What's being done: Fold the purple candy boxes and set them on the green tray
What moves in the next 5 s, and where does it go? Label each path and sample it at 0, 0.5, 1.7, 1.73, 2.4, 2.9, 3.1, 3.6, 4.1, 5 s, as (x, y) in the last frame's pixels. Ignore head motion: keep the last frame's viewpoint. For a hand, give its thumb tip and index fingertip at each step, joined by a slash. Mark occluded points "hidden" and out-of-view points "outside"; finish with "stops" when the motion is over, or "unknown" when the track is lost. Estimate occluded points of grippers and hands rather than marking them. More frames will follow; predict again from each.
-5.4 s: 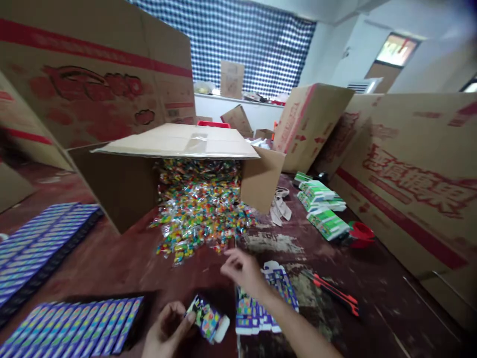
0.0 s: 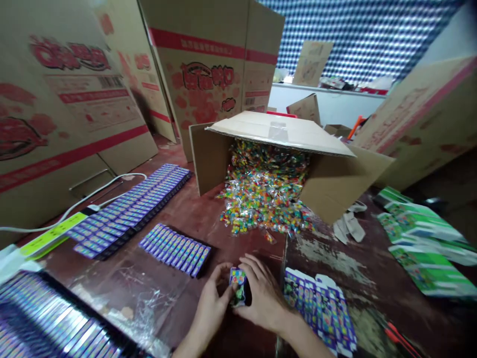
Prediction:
purple candy box: (238, 285) (202, 262) stops
purple candy box: hidden (288, 294) (277, 278) (276, 276) (251, 280) (253, 287) (252, 295) (248, 297) (248, 299) (244, 277)
left hand: (236, 283)/(233, 268) (203, 270)/(193, 255) (279, 296)/(270, 265) (278, 294)/(270, 265) (251, 277)/(255, 272) (250, 285)/(248, 265) (252, 292)/(251, 278) (247, 292)/(244, 276) (246, 291)/(247, 271) (243, 288)/(243, 271)
right hand: (238, 308)/(238, 268) (206, 280)/(213, 252) (281, 257)/(280, 264) (280, 258)/(277, 263) (259, 279)/(263, 274) (259, 277)/(257, 266) (258, 276)/(258, 280) (252, 275)/(256, 275) (252, 277)/(255, 280) (269, 243)/(270, 243)

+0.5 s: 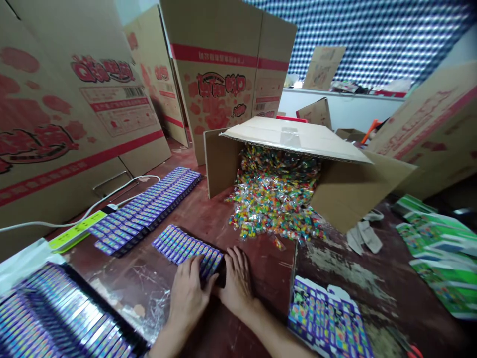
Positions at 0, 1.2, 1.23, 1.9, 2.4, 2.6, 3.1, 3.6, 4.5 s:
purple candy box: (300, 303) (289, 286) (287, 283) (262, 286) (264, 294) (263, 301) (259, 303) (258, 305) (254, 282)
left hand: (213, 272)/(204, 256) (290, 304)/(281, 272) (289, 303)/(281, 272) (262, 282)/(265, 277) (260, 291)/(258, 270) (262, 298)/(261, 284) (258, 297)/(255, 282) (256, 296)/(257, 276) (253, 294)/(253, 276)
right hand: (216, 283)/(223, 255) (292, 264)/(291, 272) (292, 265)/(288, 270) (270, 285)/(274, 281) (269, 283)/(267, 272) (269, 282)/(269, 287) (262, 281)/(267, 282) (263, 283)/(265, 286) (279, 250)/(281, 249)

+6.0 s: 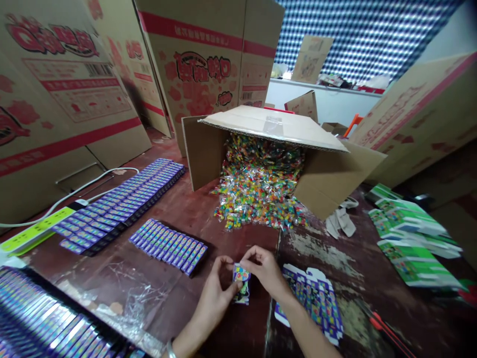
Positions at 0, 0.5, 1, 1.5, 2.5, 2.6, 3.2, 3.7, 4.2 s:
purple candy box: (241, 282) (241, 281) (240, 282) (242, 283) (220, 272) (214, 267) (203, 255) (200, 261) (200, 261)
purple candy box: hidden hidden hidden hidden (287, 286) (287, 286) (287, 286) (293, 286) (282, 272)
left hand: (241, 282)/(234, 265) (240, 284)/(240, 258) (241, 284)/(241, 258) (243, 287)/(241, 259) (222, 272)/(220, 259) (213, 270)/(214, 258) (215, 269)/(207, 247) (283, 310)/(279, 269) (282, 293)/(274, 261)
right hand: (243, 262)/(246, 263) (246, 260)/(248, 264) (246, 259)/(249, 264) (247, 258)/(251, 267) (224, 291)/(227, 258) (218, 284)/(221, 255) (246, 260)/(245, 244) (292, 273)/(288, 264) (289, 254)/(282, 256)

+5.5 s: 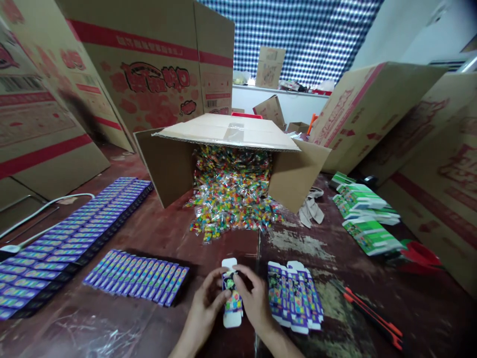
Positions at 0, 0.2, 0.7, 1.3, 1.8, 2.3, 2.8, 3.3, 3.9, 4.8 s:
purple candy box: (232, 293) (232, 298) (228, 302) (226, 295) (222, 314) (208, 304) (221, 292) (226, 288) (231, 298) (221, 304)
small wrapped candy: hidden hidden hidden hidden hidden hidden (235, 257) (229, 270) hidden hidden
left hand: (229, 291)/(227, 273) (232, 295)/(228, 278) (230, 296)/(223, 279) (225, 291)/(220, 272) (217, 313)/(211, 295) (208, 320)/(211, 303) (222, 301)/(220, 296) (230, 299)/(225, 291) (232, 300)/(224, 280) (221, 305)/(221, 283)
right hand: (237, 277)/(233, 270) (237, 276)/(235, 280) (229, 276)/(234, 277) (231, 325)/(227, 270) (220, 257)/(219, 248) (216, 238)/(212, 239) (237, 253)/(236, 252) (232, 266)/(235, 270) (236, 276)/(238, 274) (220, 307)/(223, 289)

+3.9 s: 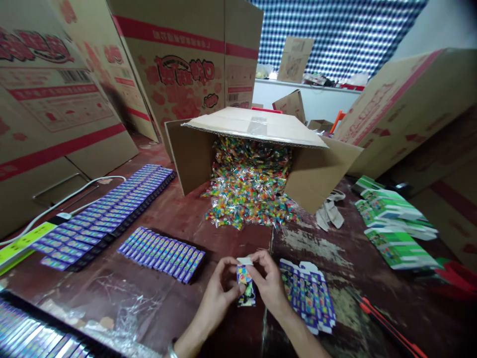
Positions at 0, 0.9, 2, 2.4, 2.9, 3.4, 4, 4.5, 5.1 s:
purple candy box: (245, 283) (235, 288) (199, 268) stops
purple candy box: hidden hidden (285, 285) (288, 282) (255, 267) (247, 276) (248, 285) (246, 287) (246, 291)
left hand: (246, 286)/(238, 267) (234, 289)/(234, 269) (261, 306)/(252, 264) (280, 305)/(274, 264) (262, 283)/(265, 262) (247, 277)/(252, 270) (247, 282)/(245, 263) (243, 280)/(237, 267) (243, 285)/(239, 265)
right hand: (250, 265)/(252, 263) (234, 291)/(237, 275) (287, 261)/(287, 257) (290, 260)/(293, 264) (267, 273)/(260, 261) (256, 273)/(258, 267) (252, 270)/(250, 264) (253, 268)/(255, 263) (250, 262)/(255, 269)

